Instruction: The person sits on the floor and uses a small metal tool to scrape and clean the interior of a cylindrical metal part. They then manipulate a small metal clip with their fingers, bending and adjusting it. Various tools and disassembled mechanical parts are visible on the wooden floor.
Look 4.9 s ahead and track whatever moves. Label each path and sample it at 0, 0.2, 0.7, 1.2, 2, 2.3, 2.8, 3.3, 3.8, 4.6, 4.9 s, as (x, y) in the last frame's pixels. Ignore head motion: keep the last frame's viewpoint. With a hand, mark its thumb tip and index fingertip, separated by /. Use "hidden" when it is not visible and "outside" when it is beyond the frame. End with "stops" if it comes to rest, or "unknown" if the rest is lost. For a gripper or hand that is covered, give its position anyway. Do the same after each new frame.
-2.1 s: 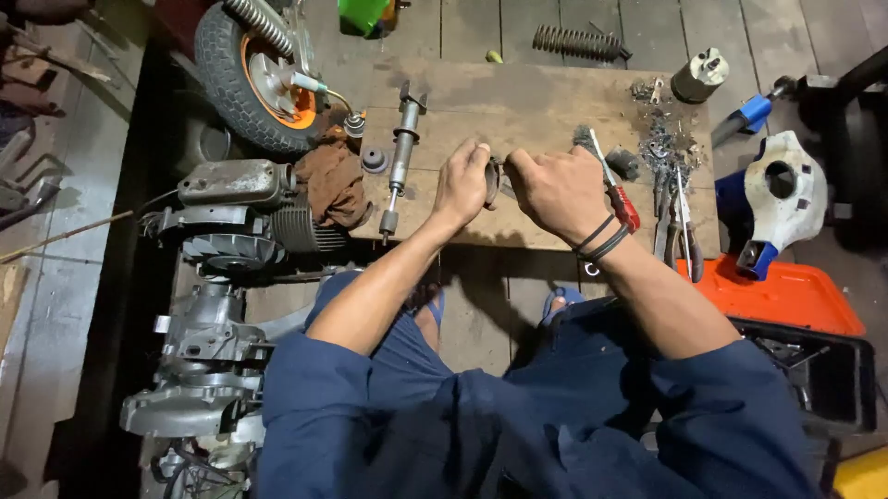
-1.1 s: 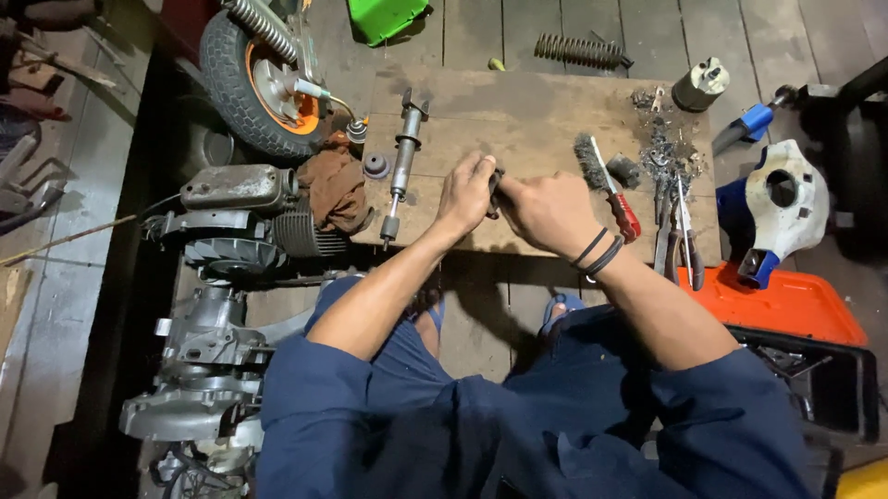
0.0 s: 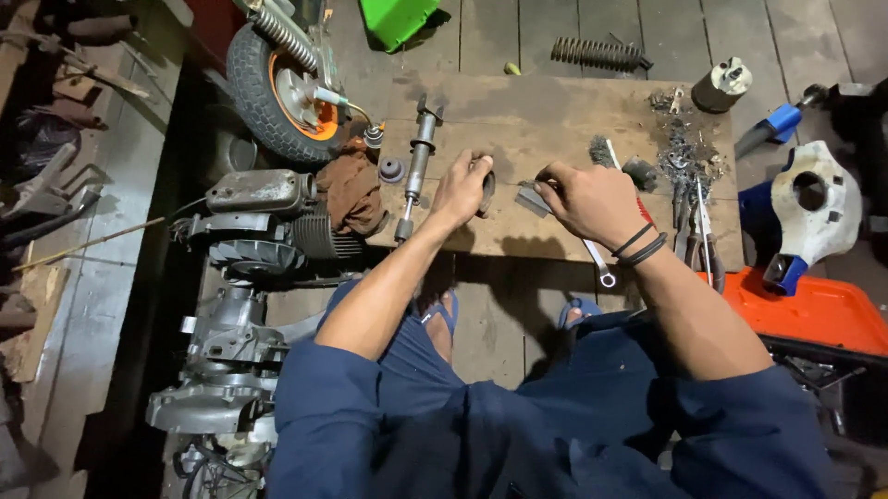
small thin metal scraping tool: (529, 182) (528, 183) (528, 183) (528, 183) (550, 168) (553, 162) (547, 162) (536, 170) (540, 167) stops
left hand: (492, 160)/(488, 161) (494, 165)/(492, 166) (497, 167)/(496, 166) (502, 172)/(501, 172) (486, 159)/(487, 165) (488, 163)/(489, 169) (497, 162)/(502, 171) (489, 145)/(490, 160) (489, 148)/(485, 172) (488, 151)/(486, 180) (485, 144)/(490, 164)
right hand: (541, 187)/(546, 180) (542, 188)/(549, 183) (541, 189)/(547, 182) (544, 188)/(549, 182) (556, 174)/(552, 166) (562, 166)/(559, 159) (562, 173)/(556, 157) (551, 177)/(546, 162) (554, 174)/(551, 161) stops

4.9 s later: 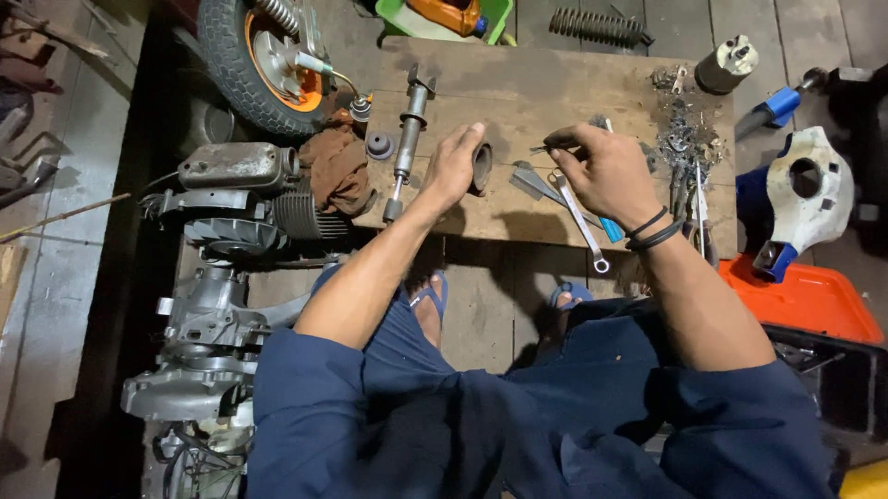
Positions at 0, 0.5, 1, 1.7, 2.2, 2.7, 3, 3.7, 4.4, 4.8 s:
cylindrical metal cup: (480, 165) (490, 149) (488, 149) (488, 156) (492, 163) stops
small thin metal scraping tool: (541, 147) (514, 153) (501, 173) (507, 168) (506, 152) (505, 156) (504, 154) (506, 154) (505, 165) (507, 155)
left hand: (480, 122)/(485, 143) (485, 112)/(494, 135) (477, 113)/(486, 135) (476, 123)/(480, 148) (479, 128)/(485, 146) (477, 129)/(488, 155) (473, 130)/(484, 150) (480, 125)/(488, 148) (489, 129)/(502, 160) (483, 133)/(494, 159)
right hand: (557, 150)/(553, 140) (527, 159)/(525, 146) (507, 180)/(508, 173) (513, 178)/(516, 170) (520, 166)/(527, 156) (517, 166)/(526, 171) (522, 161)/(524, 161) (522, 166)/(530, 164) (518, 169)/(531, 176) (520, 159)/(531, 165)

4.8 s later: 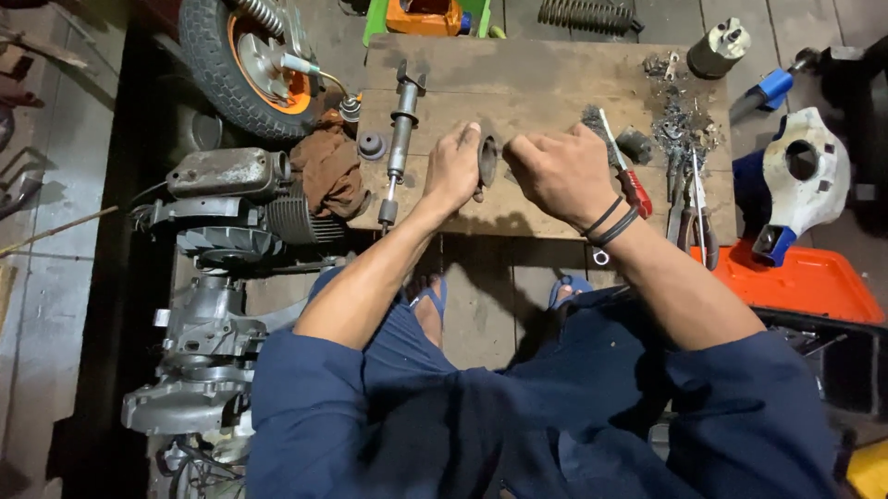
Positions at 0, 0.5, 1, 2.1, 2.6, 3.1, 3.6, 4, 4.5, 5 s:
cylindrical metal cup: (486, 159) (491, 158) (491, 156) (466, 139) (478, 150) (477, 144) (488, 144) stops
small thin metal scraping tool: (501, 151) (503, 141) (492, 188) (478, 161) (498, 153) (492, 156) (502, 128) stops
left hand: (476, 130)/(488, 155) (476, 125)/(489, 149) (480, 120)/(488, 138) (452, 102)/(466, 122) (466, 121)/(474, 144) (463, 116)/(461, 113) (473, 116)/(484, 142) (476, 111)/(484, 134) (486, 122)/(491, 141) (478, 116)/(488, 139)
right hand: (515, 155)/(526, 160) (520, 153)/(532, 153) (499, 197)/(509, 188) (486, 162)/(487, 157) (504, 157)/(511, 149) (500, 162)/(508, 156) (509, 134)/(521, 130) (507, 152)/(520, 141) (513, 159)/(526, 148) (519, 144)/(526, 137)

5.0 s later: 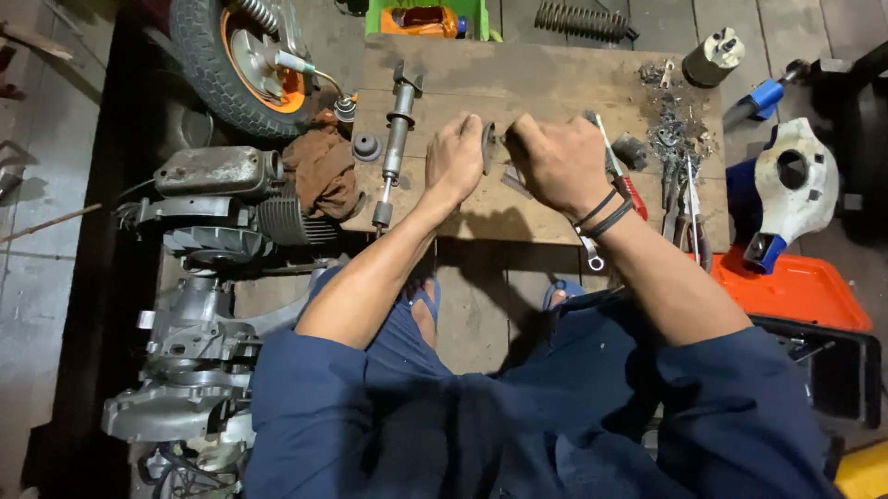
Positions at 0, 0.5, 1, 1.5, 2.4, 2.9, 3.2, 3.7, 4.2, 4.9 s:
cylindrical metal cup: (487, 147) (481, 144) (477, 141) (463, 125) (471, 138) (480, 144) (475, 176) (482, 136) (486, 140) (487, 143)
small thin metal scraping tool: (501, 137) (499, 148) (496, 148) (521, 127) (488, 159) (499, 137) (494, 185) (500, 126) (503, 124) (502, 139)
left hand: (476, 118)/(485, 141) (473, 118)/(481, 142) (476, 117)/(483, 143) (449, 90)/(454, 95) (448, 98)/(463, 124) (457, 107)/(475, 153) (457, 143)/(470, 159) (467, 104)/(480, 133) (473, 110)/(485, 139) (475, 108)/(483, 140)
right hand: (517, 147)/(525, 140) (505, 154)/(511, 148) (504, 158)/(509, 146) (517, 132)/(533, 138) (486, 168)/(496, 162) (510, 145)/(515, 133) (500, 199)/(498, 182) (515, 136)/(521, 131) (517, 132)/(525, 135) (512, 146)/(525, 149)

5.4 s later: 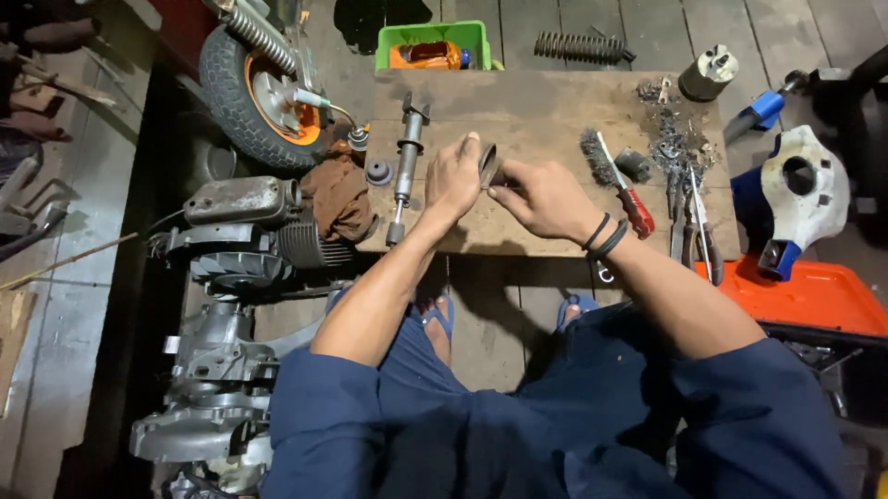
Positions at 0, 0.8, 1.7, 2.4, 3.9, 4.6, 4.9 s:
small thin metal scraping tool: (493, 186) (504, 159) (505, 168) (516, 157) (529, 144) (506, 172) (496, 183)
left hand: (475, 136)/(483, 155) (484, 140)/(492, 161) (486, 141)/(490, 155) (485, 130)/(490, 154) (458, 123)/(482, 143) (467, 130)/(487, 154) (472, 136)/(494, 149)
right hand: (492, 193)/(500, 187) (518, 166)/(527, 161) (514, 178)/(514, 163) (520, 160)/(526, 151) (540, 147)/(530, 138) (510, 174)/(503, 160) (498, 183)/(495, 176)

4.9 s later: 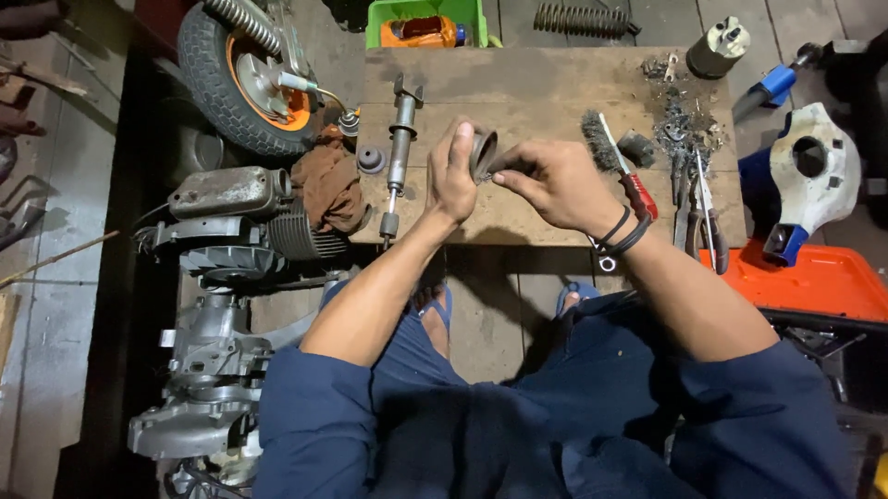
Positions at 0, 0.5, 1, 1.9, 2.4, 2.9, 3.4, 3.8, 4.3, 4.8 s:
cylindrical metal cup: (481, 154) (489, 154) (491, 149) (482, 149) (488, 147) (490, 149) (486, 144) (492, 146) (496, 153) (501, 158)
small thin metal scraping tool: (491, 175) (505, 152) (507, 151) (497, 142) (498, 152) (503, 157) (493, 166) (505, 146) (508, 135) (514, 133)
left hand: (465, 124)/(490, 137) (470, 127)/(492, 143) (477, 122)/(487, 147) (468, 119)/(481, 131) (478, 118)/(488, 142) (477, 116)/(486, 143) (470, 111)/(482, 135) (483, 116)/(479, 113) (482, 123)/(498, 153) (488, 126)/(500, 160)
right hand: (493, 175)/(490, 167) (516, 156)/(518, 148) (513, 163)/(521, 160) (502, 149)/(511, 146) (501, 167)/(517, 166) (502, 167)/(515, 161) (495, 173)/(505, 166) (508, 155)/(516, 150) (522, 134)/(534, 143) (528, 142)/(537, 141)

